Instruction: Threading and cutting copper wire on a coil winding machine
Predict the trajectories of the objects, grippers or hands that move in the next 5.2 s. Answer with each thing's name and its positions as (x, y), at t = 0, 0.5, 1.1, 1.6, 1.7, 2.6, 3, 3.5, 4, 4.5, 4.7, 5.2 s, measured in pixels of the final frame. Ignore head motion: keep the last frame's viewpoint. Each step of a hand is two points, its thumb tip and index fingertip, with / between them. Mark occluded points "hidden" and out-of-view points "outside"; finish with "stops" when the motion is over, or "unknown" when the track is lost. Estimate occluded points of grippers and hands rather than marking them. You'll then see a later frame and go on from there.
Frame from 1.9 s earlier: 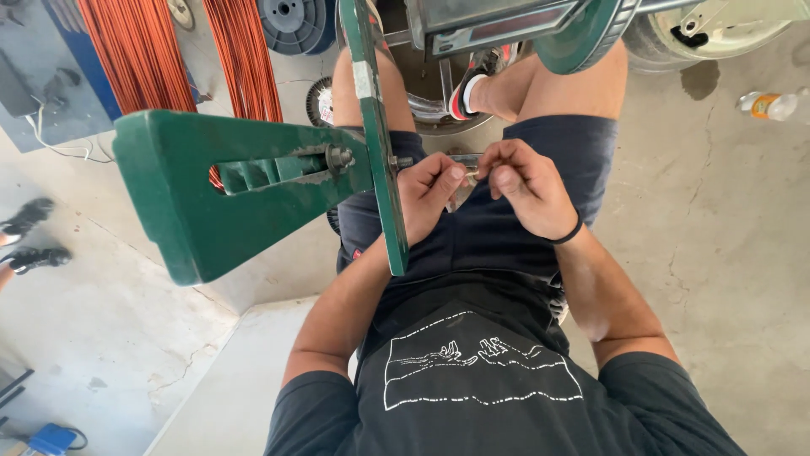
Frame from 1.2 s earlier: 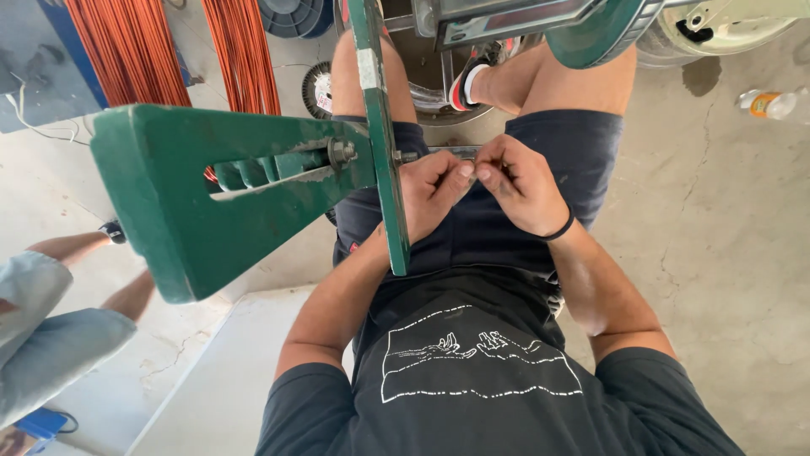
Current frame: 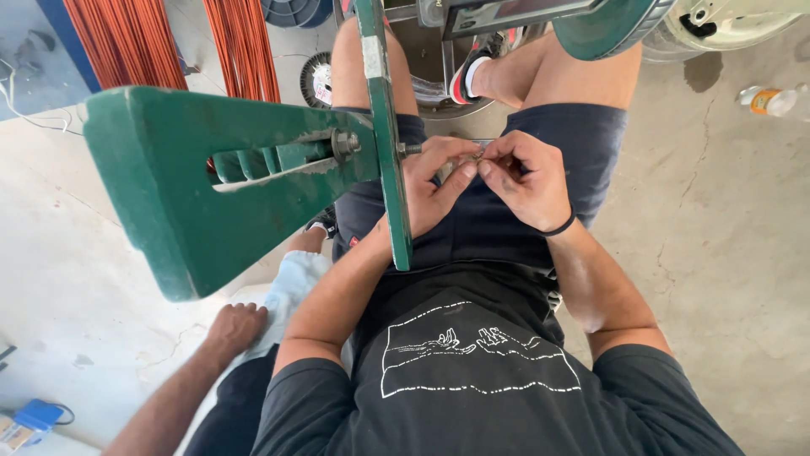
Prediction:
yellow tie string with frayed end: (478, 158) (479, 164) (481, 167) (494, 172) (512, 176) (538, 217) (541, 200) (554, 203) (573, 186) stops
yellow tie string: hidden hidden hidden hidden hidden hidden hidden (473, 196) (487, 205) (403, 227) (388, 235) (348, 236)
left hand: (474, 163)/(480, 151) (474, 165)/(474, 163) (477, 172)/(477, 164) (464, 195)/(468, 199) (474, 216)/(476, 217) (534, 221)/(540, 210) (499, 223)/(514, 182) (466, 195)/(471, 195) (446, 186)/(488, 181) (332, 222)/(367, 208) (315, 214)/(340, 206) (342, 244)/(343, 230)
right hand: (482, 163)/(485, 160) (481, 165)/(485, 164) (481, 168)/(485, 166) (514, 151)/(517, 156) (550, 149)/(549, 153) (559, 215)/(562, 216) (563, 226)/(566, 226) (623, 216)/(615, 215) (477, 229)/(496, 181) (440, 227)/(443, 219) (424, 243)/(427, 243) (354, 241)/(363, 231)

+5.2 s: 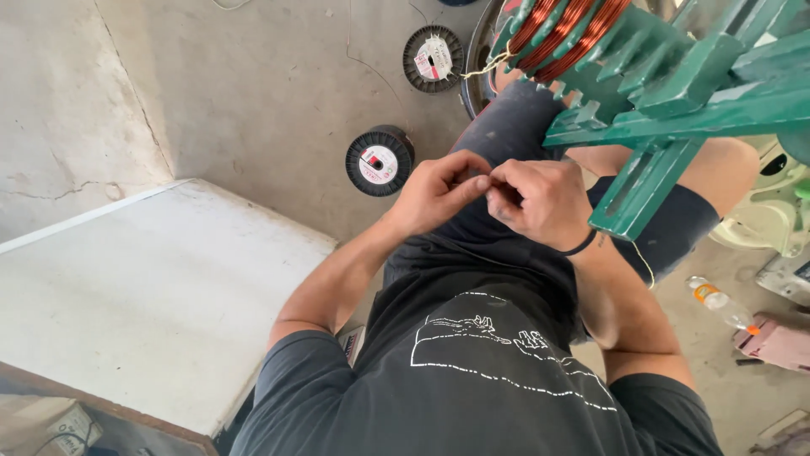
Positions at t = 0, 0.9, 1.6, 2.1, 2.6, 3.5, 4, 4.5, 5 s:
yellow tie string: (489, 181) (491, 82) (493, 54) hidden hidden (517, 53) (518, 50) (514, 42) (515, 38)
left hand: (486, 183)/(490, 173) (530, 89)/(506, 38) (489, 93)/(526, 60) (480, 56)/(487, 36) (494, 50)/(492, 20) (516, 59)/(519, 23) (490, 39)/outside (464, 96)/(456, 97) (511, 103)/(529, 94)
right hand: (489, 189)/(499, 186) (523, 200)/(521, 203) (519, 307)/(518, 294) (524, 140)/(521, 81) (536, 95)/(513, 50) (504, 40)/(531, 41) (490, 108)/(556, 102) (526, 115)/(580, 135) (523, 114)/(552, 134)

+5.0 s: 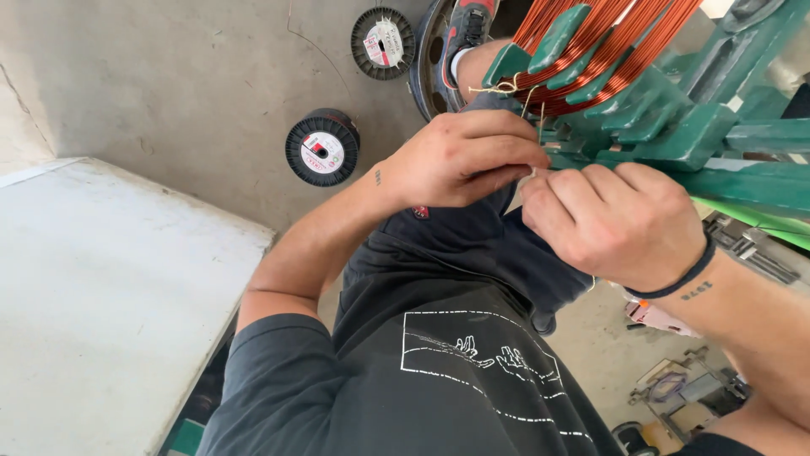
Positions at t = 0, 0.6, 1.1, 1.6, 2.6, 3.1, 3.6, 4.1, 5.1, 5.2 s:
yellow tie string: (534, 101) (531, 120) (528, 116) (538, 103) (547, 110) (541, 110) (540, 111) (539, 113) (547, 109) (533, 109)
left hand: (527, 167)/(544, 159) (490, 162)/(520, 161) (495, 151)/(507, 141) (511, 152)/(507, 159) (509, 128)/(515, 135) (517, 142)/(538, 148) (520, 154)/(531, 155) (503, 161)/(521, 154) (502, 127)/(521, 116) (505, 150)/(505, 140)
right hand: (537, 178)/(562, 198) (556, 136)/(549, 144) (554, 127)/(557, 159) (570, 124)/(537, 117) (612, 153)/(617, 192) (558, 174)/(560, 180) (559, 136)/(553, 130) (546, 114)/(567, 148) (539, 166)/(558, 166) (529, 258)/(539, 238)

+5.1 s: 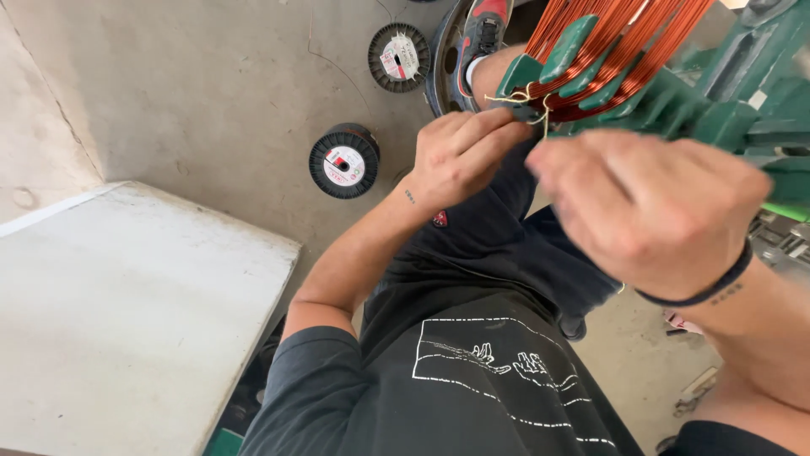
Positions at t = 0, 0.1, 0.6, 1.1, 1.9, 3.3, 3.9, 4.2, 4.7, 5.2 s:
yellow tie string with frayed end: (614, 277) (614, 277) (614, 277) (651, 303) (557, 152) (586, 134) (585, 146) (588, 145) (578, 129) (576, 122)
left hand: (502, 134)/(521, 122) (508, 156)/(507, 146) (567, 275)/(569, 269) (636, 303)/(652, 287) (537, 154)/(537, 153) (539, 154)/(529, 159) (561, 169)/(581, 161) (570, 167)/(585, 164) (559, 141)/(574, 151) (565, 163)/(551, 168)
right hand: (533, 169)/(552, 169) (528, 258)/(536, 239) (628, 295)/(644, 281) (626, 292)/(627, 296) (529, 211)/(554, 159) (593, 153)/(571, 143) (551, 185)/(540, 165) (566, 179)/(568, 145) (550, 140)/(551, 133) (568, 130)/(565, 111)

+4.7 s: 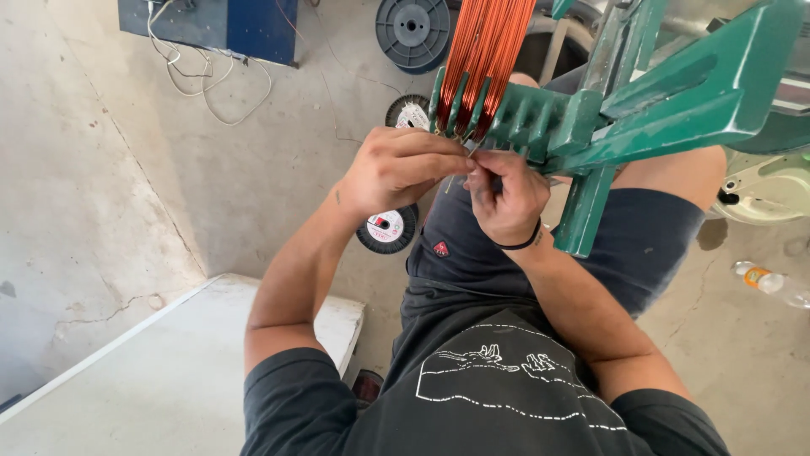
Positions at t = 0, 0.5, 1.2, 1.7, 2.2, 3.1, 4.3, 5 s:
yellow tie string with frayed end: (471, 152) (464, 148) (483, 145) (491, 149) (490, 153) (484, 160) (472, 151) (480, 155)
left hand: (452, 166)/(471, 170) (463, 181)/(464, 188) (451, 145)/(444, 143) (474, 186)/(480, 185) (464, 166)/(474, 172) (465, 172)/(473, 164) (459, 191)/(469, 180) (473, 174)/(468, 174)
right hand: (473, 165)/(478, 158) (482, 153)/(469, 140) (521, 165)/(518, 161) (525, 165)/(517, 160) (515, 171)/(509, 165) (494, 187)/(494, 180) (471, 156)/(476, 154) (483, 181)/(491, 174)

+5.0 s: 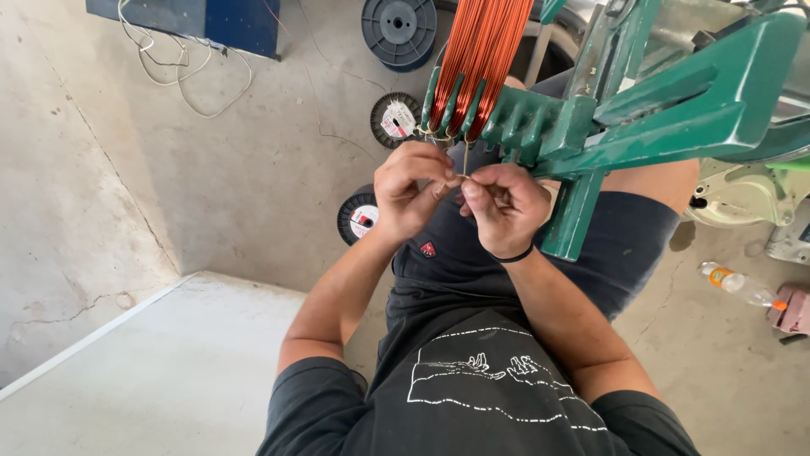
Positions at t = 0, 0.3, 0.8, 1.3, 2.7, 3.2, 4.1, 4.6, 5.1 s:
green winding form with copper coils: (570, 127) (570, 127) (570, 127) (521, 140) (549, 144) (525, 125) (554, 151) stops
yellow tie string with frayed end: (466, 155) (465, 146) (466, 146) (436, 147) (452, 156) (447, 156) (437, 158) (451, 160) (457, 159)
yellow tie string: (444, 138) (444, 138) (444, 138) (423, 145) (439, 144) (433, 147) (422, 152) (439, 160) (444, 157)
red-handled cutting pliers: hidden hidden hidden hidden hidden hidden hidden (695, 191) (497, 229)
left hand: (458, 174)/(454, 174) (437, 146)/(429, 147) (439, 170)/(391, 116) (430, 144)/(429, 141) (431, 140)/(442, 178) (425, 168)/(415, 191) (450, 185)/(448, 165) (458, 185)/(450, 164) (449, 169)/(449, 198)
right hand: (468, 181)/(476, 175) (506, 156)/(501, 143) (463, 220)/(464, 218) (530, 191)/(513, 179) (551, 230)/(528, 213) (717, 154)/(721, 143) (766, 61)/(782, 50) (729, 182)/(705, 154) (500, 264)/(471, 216)

